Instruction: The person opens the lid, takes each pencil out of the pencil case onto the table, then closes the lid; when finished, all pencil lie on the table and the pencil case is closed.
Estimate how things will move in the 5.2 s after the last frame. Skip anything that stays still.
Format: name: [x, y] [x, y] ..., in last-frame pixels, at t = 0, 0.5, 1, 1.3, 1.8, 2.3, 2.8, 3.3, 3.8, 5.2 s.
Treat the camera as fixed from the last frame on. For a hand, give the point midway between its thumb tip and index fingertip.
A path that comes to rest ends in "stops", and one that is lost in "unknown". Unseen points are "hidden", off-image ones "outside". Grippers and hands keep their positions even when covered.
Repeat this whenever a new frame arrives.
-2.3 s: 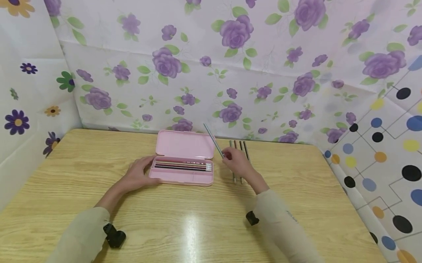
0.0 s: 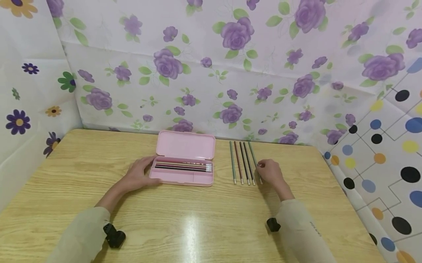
red striped pencil: hidden hidden hidden hidden [181, 167] [182, 165] [187, 151] [209, 141] [232, 141] [263, 163]
right hand: [255, 164] [229, 156] [197, 164] [195, 166] [195, 168] [194, 167] [197, 162] [212, 153] [233, 153] [261, 169]

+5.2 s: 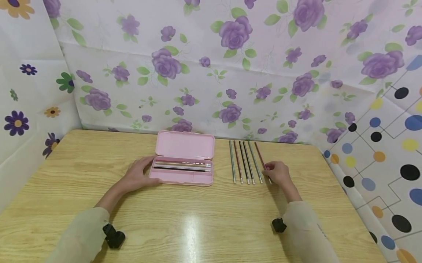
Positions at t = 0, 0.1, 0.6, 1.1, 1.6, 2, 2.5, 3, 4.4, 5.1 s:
gold striped pencil: [181, 165] [181, 165] [181, 165] [181, 165] [181, 165] [181, 165] [181, 165] [180, 168] [207, 141] [236, 137]
right hand: [261, 168] [260, 168] [258, 166] [257, 161] [229, 155] [204, 159] [193, 164] [193, 167] [212, 151] [237, 146]

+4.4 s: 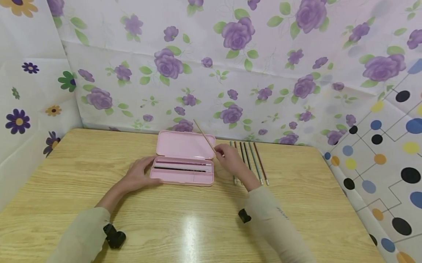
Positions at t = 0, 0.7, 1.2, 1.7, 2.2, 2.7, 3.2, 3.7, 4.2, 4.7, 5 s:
gold striped pencil: [208, 142] [237, 138] [258, 150] [266, 161] stops
right hand: [213, 151] [239, 147] [256, 153] [266, 166] [265, 167] [263, 162] [234, 156] [201, 165] [196, 167] stops

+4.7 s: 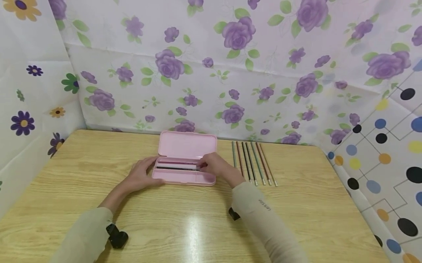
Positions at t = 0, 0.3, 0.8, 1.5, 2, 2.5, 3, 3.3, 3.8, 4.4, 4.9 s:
black pencil: [184, 169] [184, 168] [184, 166] [185, 163] [188, 151] [212, 139] [240, 136] [254, 137] [269, 151] [273, 163] [273, 164]
right hand: [197, 168] [196, 168] [195, 168] [195, 167] [200, 159] [217, 151] [240, 148] [253, 148] [267, 157] [272, 168] [271, 168]

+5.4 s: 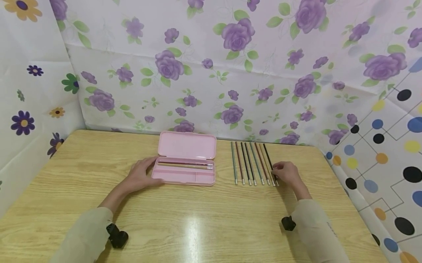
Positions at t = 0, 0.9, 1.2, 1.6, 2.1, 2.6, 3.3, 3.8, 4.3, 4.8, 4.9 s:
tan pencil: [185, 166] [185, 166] [185, 166] [185, 166] [184, 166] [183, 160] [204, 141] [221, 138] [242, 141] [261, 151] [267, 153]
right hand: [269, 168] [230, 155] [210, 160] [196, 166] [196, 167] [196, 165] [206, 154] [221, 148] [239, 148] [258, 153] [262, 154]

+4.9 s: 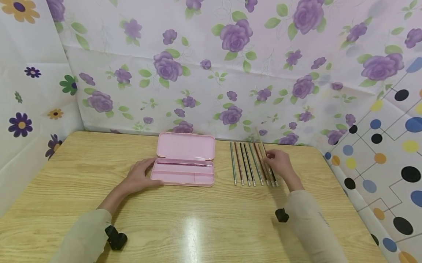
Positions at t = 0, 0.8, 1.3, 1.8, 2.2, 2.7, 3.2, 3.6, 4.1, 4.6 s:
tan pencil: [266, 153] [275, 164] stops
right hand: [261, 154] [273, 168] [273, 169] [274, 165] [258, 155] [224, 156] [201, 161] [197, 166] stops

